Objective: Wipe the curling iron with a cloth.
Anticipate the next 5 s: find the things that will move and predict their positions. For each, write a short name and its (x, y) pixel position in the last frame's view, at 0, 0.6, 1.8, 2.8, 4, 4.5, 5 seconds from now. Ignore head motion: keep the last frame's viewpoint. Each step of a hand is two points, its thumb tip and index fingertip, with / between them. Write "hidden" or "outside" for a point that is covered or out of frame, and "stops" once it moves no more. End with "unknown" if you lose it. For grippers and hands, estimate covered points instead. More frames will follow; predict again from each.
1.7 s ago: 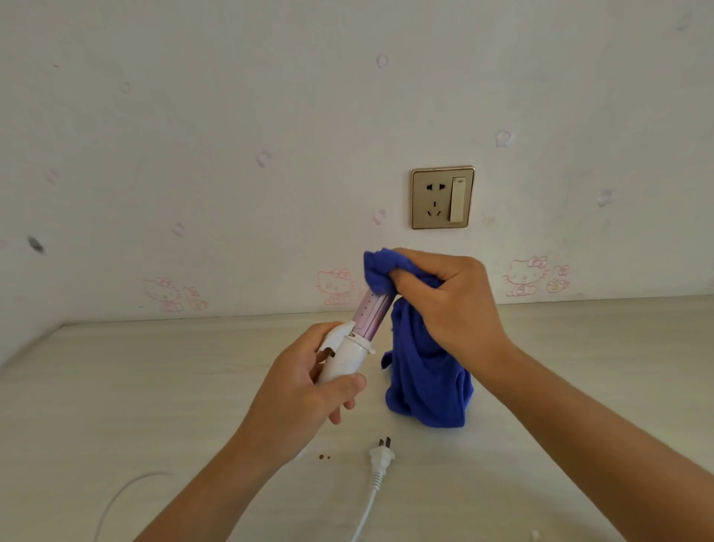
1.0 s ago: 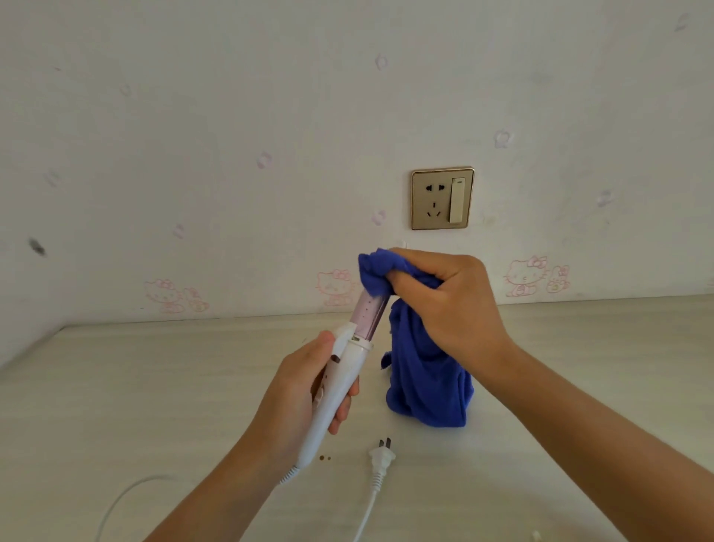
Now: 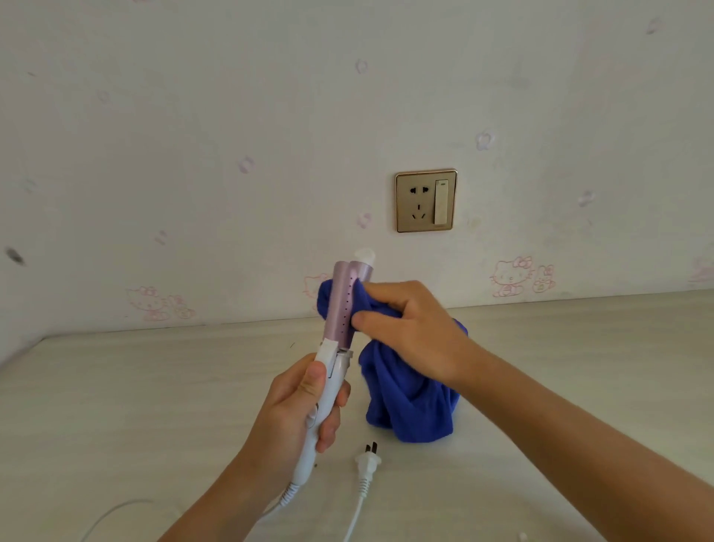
white and purple curling iron: (332, 362) (334, 363) (312, 353) (342, 365) (318, 358) (320, 355) (324, 349)
blue cloth: (404, 374) (397, 366) (384, 391) (406, 350) (383, 390) (382, 383) (384, 377)
left hand: (322, 363)/(351, 373) (323, 362)/(351, 370) (304, 350)/(325, 376) (332, 366)/(358, 379) (307, 356)/(330, 388) (317, 350)/(329, 383) (317, 351)/(333, 379)
right hand: (360, 312)/(352, 321) (366, 292)/(363, 266) (336, 334)/(339, 326) (388, 273)/(386, 263) (337, 333)/(347, 331) (345, 322)/(344, 320) (349, 315)/(352, 313)

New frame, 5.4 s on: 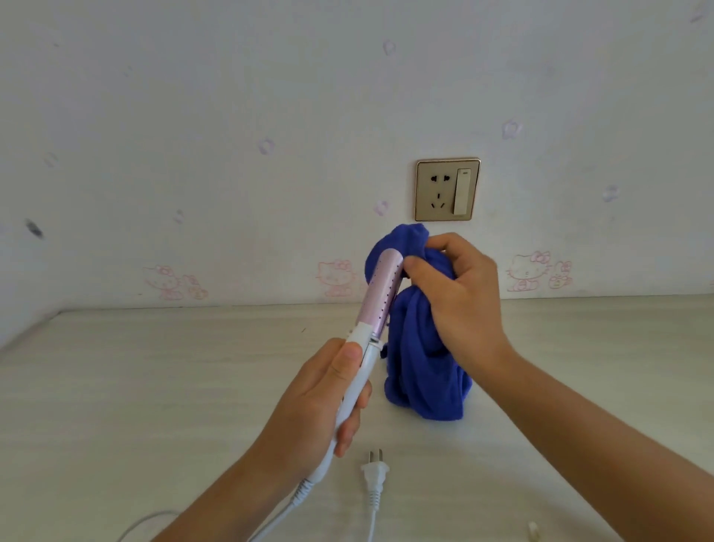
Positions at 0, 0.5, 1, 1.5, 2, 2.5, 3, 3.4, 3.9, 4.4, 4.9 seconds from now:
white and purple curling iron: (363, 346) (365, 354) (322, 332) (298, 321) (334, 336) (354, 338) (358, 348) (336, 338) (334, 338) (350, 345) (352, 347)
blue cloth: (422, 333) (423, 331) (426, 327) (425, 330) (428, 323) (427, 348) (430, 340) (408, 375) (409, 378) (424, 351) (426, 346)
left hand: (356, 345)/(373, 364) (355, 353)/(369, 379) (299, 317)/(352, 342) (283, 309)/(336, 326) (313, 325)/(365, 340) (341, 339)/(368, 350) (343, 342)/(370, 365) (322, 333)/(353, 347) (323, 331)/(353, 351) (334, 332)/(359, 369) (339, 332)/(366, 360)
right hand: (410, 260)/(409, 258) (423, 251)/(423, 255) (430, 245)/(432, 247) (424, 250)/(427, 251) (429, 241)/(428, 233) (402, 273)/(402, 290) (414, 264)/(407, 272) (367, 308)/(372, 319) (364, 312)/(367, 322) (396, 280)/(392, 292) (408, 270)/(397, 274)

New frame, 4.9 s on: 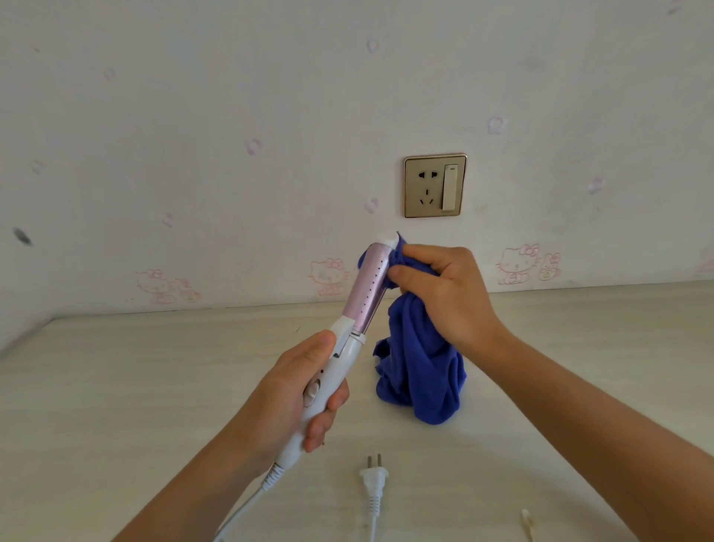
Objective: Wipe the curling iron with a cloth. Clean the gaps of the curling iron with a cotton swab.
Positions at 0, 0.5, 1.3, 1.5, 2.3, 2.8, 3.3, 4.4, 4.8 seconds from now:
white and purple curling iron: (344, 344) (330, 340) (340, 344) (341, 344) (329, 350) (317, 360) (257, 420) (264, 432) (264, 432)
blue cloth: (417, 341) (405, 370) (419, 348) (415, 357) (398, 384) (431, 342) (455, 370) (465, 366) (465, 366)
cotton swab: (528, 524) (528, 524) (528, 524) (528, 524) (528, 524) (528, 524) (528, 524) (489, 519) (473, 516)
left hand: (330, 329)/(359, 356) (315, 323)/(347, 349) (323, 330)/(354, 358) (328, 325)/(353, 361) (319, 330)/(345, 360) (319, 363)/(323, 368) (295, 442)/(269, 411) (518, 534)/(508, 541) outside/(451, 528)
right hand: (398, 266)/(388, 270) (359, 305)/(357, 311) (386, 274)/(381, 281) (379, 290)/(383, 303) (358, 322)/(363, 336) (426, 267)/(439, 286) (458, 334)/(475, 354) outside (473, 520)/(476, 535)

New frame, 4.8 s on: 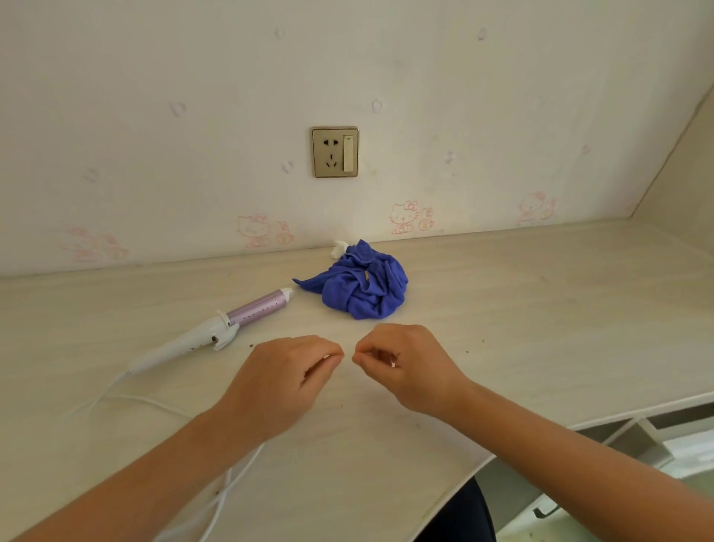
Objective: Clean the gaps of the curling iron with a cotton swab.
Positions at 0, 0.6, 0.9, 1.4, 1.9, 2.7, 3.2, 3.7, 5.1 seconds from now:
white and purple curling iron: (210, 332) (210, 332) (210, 332) (211, 334) (240, 308) (222, 307) (224, 311) (232, 313) (236, 314)
cotton swab: (359, 359) (346, 349) (339, 357) (318, 333) (279, 309) (255, 311) (247, 312) (251, 304) (256, 301)
left hand: (338, 358)/(342, 359) (340, 343)/(327, 354) (338, 357)/(337, 368) (234, 342)/(214, 324) (229, 292)/(264, 315) (202, 286)/(248, 310) (203, 292)/(254, 310) (215, 293)/(261, 315) (220, 291)/(262, 309)
right hand: (357, 355)/(359, 364) (351, 346)/(379, 363) (342, 357)/(338, 365) (333, 344)/(329, 353) (289, 310)/(284, 313) (260, 306)/(259, 314) (255, 310)/(249, 316) (257, 309)/(251, 315) (260, 301)/(252, 298)

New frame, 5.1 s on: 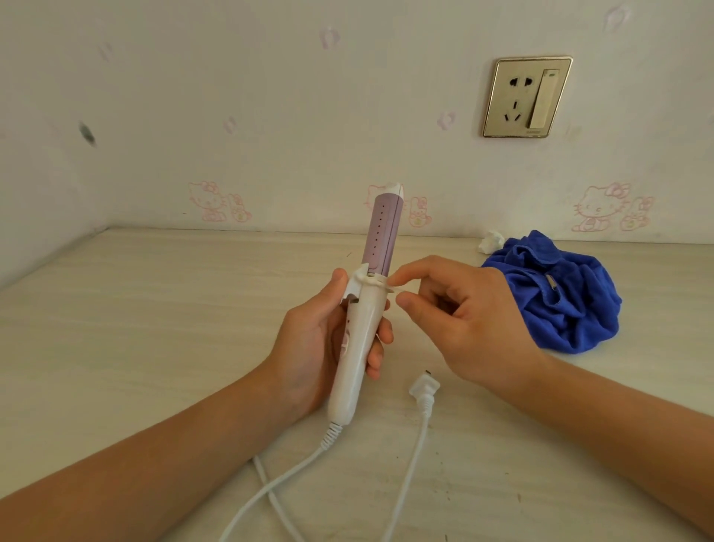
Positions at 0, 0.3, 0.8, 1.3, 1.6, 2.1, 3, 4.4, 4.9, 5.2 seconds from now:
cotton swab: (390, 291) (372, 335) (383, 314) (379, 324) (372, 325) (365, 390) (381, 299) (372, 329) (372, 338) (373, 342)
left hand: (348, 268)/(399, 303) (362, 268)/(399, 297) (367, 268)/(394, 301) (346, 273)/(391, 291) (339, 274)/(385, 292) (334, 274)/(384, 295) (347, 284)/(387, 295) (345, 278)/(380, 295) (351, 281)/(377, 291) (373, 303)/(388, 294)
right hand: (401, 292)/(390, 285) (381, 335)/(369, 338) (392, 317)/(384, 320) (391, 322)/(382, 324) (385, 331)/(375, 334) (376, 382)/(367, 387) (390, 304)/(384, 308) (385, 331)/(374, 334) (382, 342)/(373, 346) (383, 342)/(373, 347)

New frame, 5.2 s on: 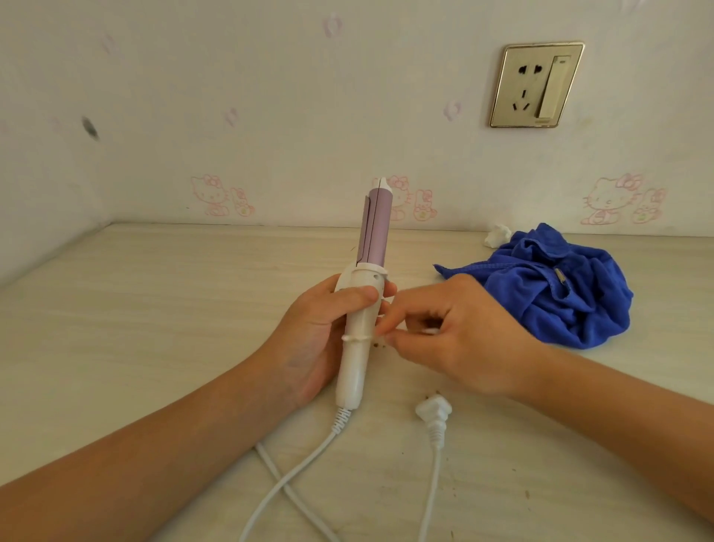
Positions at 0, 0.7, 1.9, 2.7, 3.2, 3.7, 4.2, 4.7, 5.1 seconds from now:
white and purple curling iron: (366, 292) (362, 292) (361, 307) (354, 307) (351, 305) (348, 299) (365, 314) (372, 321) (369, 323)
cotton swab: (377, 336) (384, 322) (381, 304) (374, 335) (372, 363) (366, 373) (385, 330) (394, 307) (394, 308)
left hand: (377, 297)/(392, 288) (363, 275)/(377, 278) (357, 299)/(377, 290) (363, 279)/(375, 294) (352, 279)/(379, 286) (345, 274)/(382, 275) (354, 283)/(390, 287) (373, 286)/(388, 301) (365, 293)/(389, 298)
right hand: (387, 337)/(377, 342) (383, 326)/(375, 325) (388, 306)/(386, 310) (382, 335)/(378, 338) (384, 365)/(375, 370) (379, 374)/(373, 379) (394, 330)/(390, 337) (401, 305)/(399, 311) (399, 310)/(397, 316)

